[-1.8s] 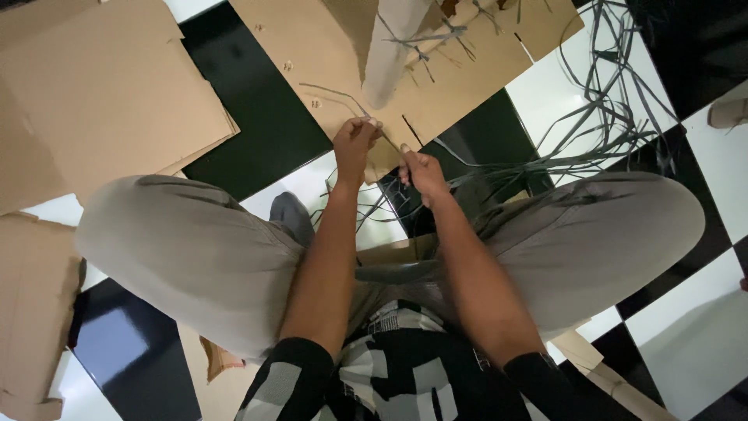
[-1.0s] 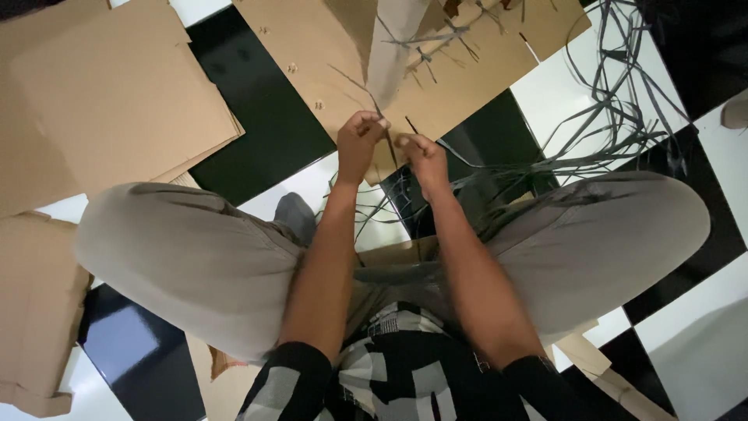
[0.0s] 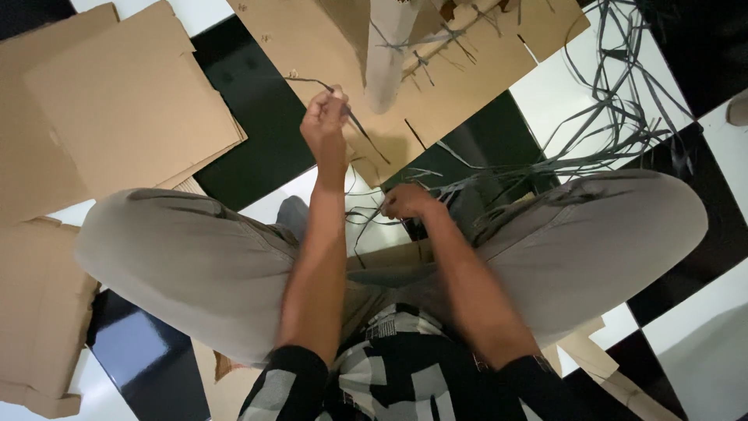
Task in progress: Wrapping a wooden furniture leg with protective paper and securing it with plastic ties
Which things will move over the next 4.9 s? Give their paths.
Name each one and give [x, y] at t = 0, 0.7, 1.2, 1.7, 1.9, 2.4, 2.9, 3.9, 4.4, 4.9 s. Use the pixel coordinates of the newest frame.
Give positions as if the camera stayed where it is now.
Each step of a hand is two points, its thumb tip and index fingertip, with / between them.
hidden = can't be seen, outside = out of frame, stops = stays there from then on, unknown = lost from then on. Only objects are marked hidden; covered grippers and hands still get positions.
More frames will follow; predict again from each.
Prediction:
grey plastic tie strip: [345, 108] [388, 124] [387, 127] [396, 133] [408, 123] [413, 93] [404, 87] [406, 89] [403, 89] [362, 70]
left hand: [340, 94]/[337, 91] [395, 130]/[391, 130] [388, 135]/[388, 136] [398, 143]/[392, 138] [384, 127]/[374, 115] [393, 105]/[379, 68] [363, 49]/[379, 60] [368, 52]/[377, 57] [365, 57]/[376, 48] [348, 55]/[350, 57]
right hand: [383, 213]/[384, 210] [406, 136]/[398, 140] [396, 146]/[394, 139] [394, 155]/[399, 144] [411, 152]/[412, 146] [425, 96]/[420, 83] [407, 94]/[406, 99] [407, 78]/[399, 83] [410, 80]/[409, 71] [414, 77]/[413, 83]

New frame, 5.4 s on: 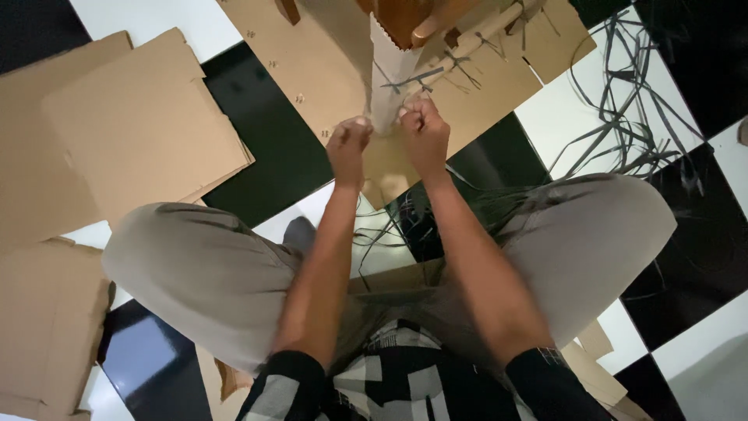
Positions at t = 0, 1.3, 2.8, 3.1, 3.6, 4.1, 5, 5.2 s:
left hand: [363, 120]/[363, 123] [382, 129]/[379, 130] [376, 126]/[380, 123] [387, 131]/[387, 131] [386, 123]/[384, 128] [365, 117]/[385, 119] [383, 130]/[382, 124] [375, 129]/[375, 129]
right hand: [409, 111]/[406, 112] [382, 149]/[381, 147] [401, 127]/[401, 127] [408, 130]/[400, 123] [392, 126]/[392, 132] [394, 124]/[395, 124] [396, 126]/[391, 128] [396, 129]/[390, 127]

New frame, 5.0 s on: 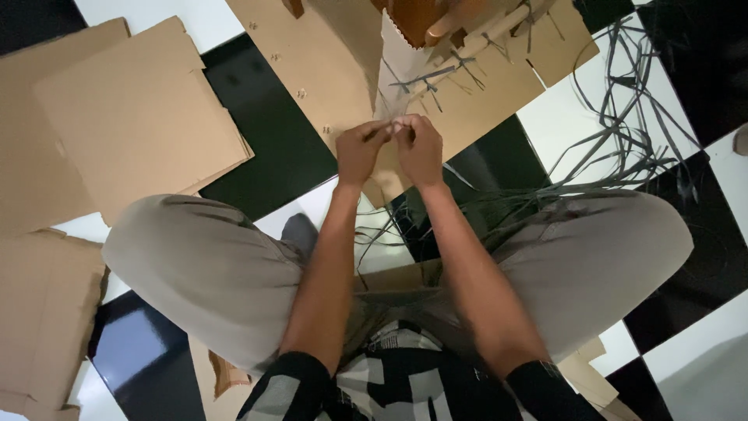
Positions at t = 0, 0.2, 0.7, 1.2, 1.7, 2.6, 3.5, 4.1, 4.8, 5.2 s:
grey plastic tie strip: [389, 125] [386, 124] [391, 110] [388, 105] [392, 106] stops
left hand: [388, 128]/[388, 123] [381, 127]/[380, 127] [365, 96]/[365, 95] [362, 86]/[362, 91] [366, 105]/[363, 108] [381, 108]/[382, 114] [383, 110]/[386, 119] [383, 113]/[387, 118] [380, 122]/[388, 140] [390, 116]/[392, 114]
right hand: [402, 125]/[397, 127] [403, 128]/[396, 126] [408, 112]/[413, 113] [405, 117]/[404, 112] [414, 119]/[412, 109] [397, 116]/[389, 110] [396, 115]/[391, 114] [400, 112]/[399, 117] stops

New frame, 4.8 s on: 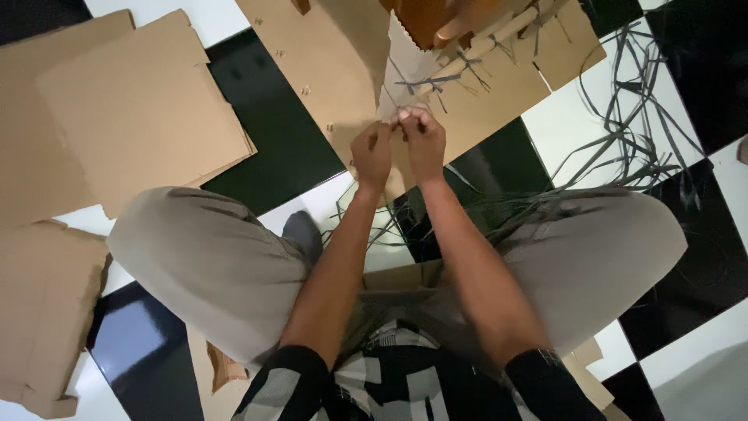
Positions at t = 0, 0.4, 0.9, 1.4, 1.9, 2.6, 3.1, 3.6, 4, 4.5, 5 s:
grey plastic tie strip: hidden hidden hidden hidden hidden hidden [360, 175] [366, 184] [372, 168] [356, 130] [342, 105]
left hand: [383, 124]/[390, 142] [393, 119]/[395, 116] [394, 120]/[393, 118] [379, 109]/[380, 105] [377, 99]/[383, 98] [369, 124]/[371, 119] [346, 174]/[345, 172] [361, 184]/[363, 186] [367, 163]/[365, 157] [337, 117]/[335, 121] [352, 111]/[350, 113]
right hand: [401, 111]/[399, 117] [406, 113]/[398, 120] [402, 117]/[400, 126] [413, 118]/[411, 120] [403, 134]/[399, 138] [401, 161]/[402, 160] [374, 189]/[376, 183] [372, 184]/[372, 179] [374, 175]/[376, 171] [408, 161]/[408, 161] [443, 135]/[447, 116]

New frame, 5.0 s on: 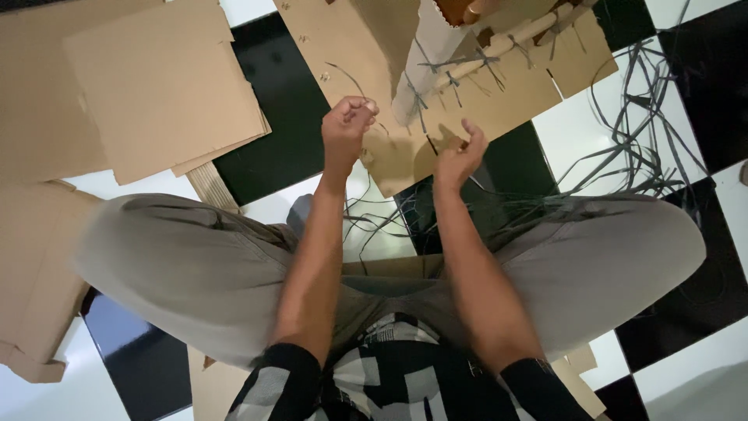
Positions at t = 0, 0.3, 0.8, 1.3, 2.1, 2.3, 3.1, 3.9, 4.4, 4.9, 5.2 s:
grey plastic tie strip: [363, 97] [394, 104] [398, 100] [476, 138] [486, 59] [478, 28] [400, 17] [435, 54] [438, 69] [431, 78] [434, 84]
left hand: [373, 105]/[371, 106] [401, 111]/[401, 108] [390, 93]/[392, 92] [383, 97]/[384, 95] [400, 69]/[394, 46] [400, 18]/[415, 7] [385, 20]/[387, 11] [411, 53]/[415, 50] [414, 68]/[413, 60] [417, 74]/[420, 68] [426, 81]/[426, 79]
right hand: [460, 136]/[467, 117] [407, 119]/[403, 104] [420, 122]/[416, 126] [475, 148]/[472, 151] [498, 73]/[489, 83] [490, 30]/[482, 32] [476, 41]/[472, 49] [465, 67]/[460, 52] [479, 75]/[472, 61] [438, 98]/[437, 86] [434, 99]/[428, 98]

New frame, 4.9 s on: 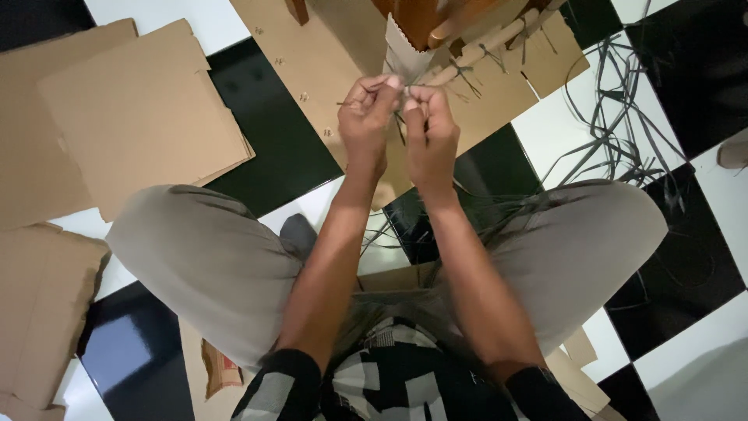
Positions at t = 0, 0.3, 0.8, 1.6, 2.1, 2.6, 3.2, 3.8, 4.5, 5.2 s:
left hand: [390, 86]/[393, 80] [400, 92]/[400, 90] [402, 94]/[397, 93] [404, 110]/[399, 96] [397, 110]/[401, 109] [397, 93]/[403, 97] [391, 91]/[407, 85] [395, 94]/[408, 86] [397, 94]/[394, 91] [381, 73]/[384, 69]
right hand: [410, 106]/[409, 96] [407, 108]/[401, 107] [396, 123]/[393, 137] [415, 92]/[409, 93] [420, 99]/[410, 88] [413, 96]/[410, 97] [416, 103]/[414, 102] [418, 99]/[414, 94] [422, 107]/[419, 100] [448, 91]/[438, 90]

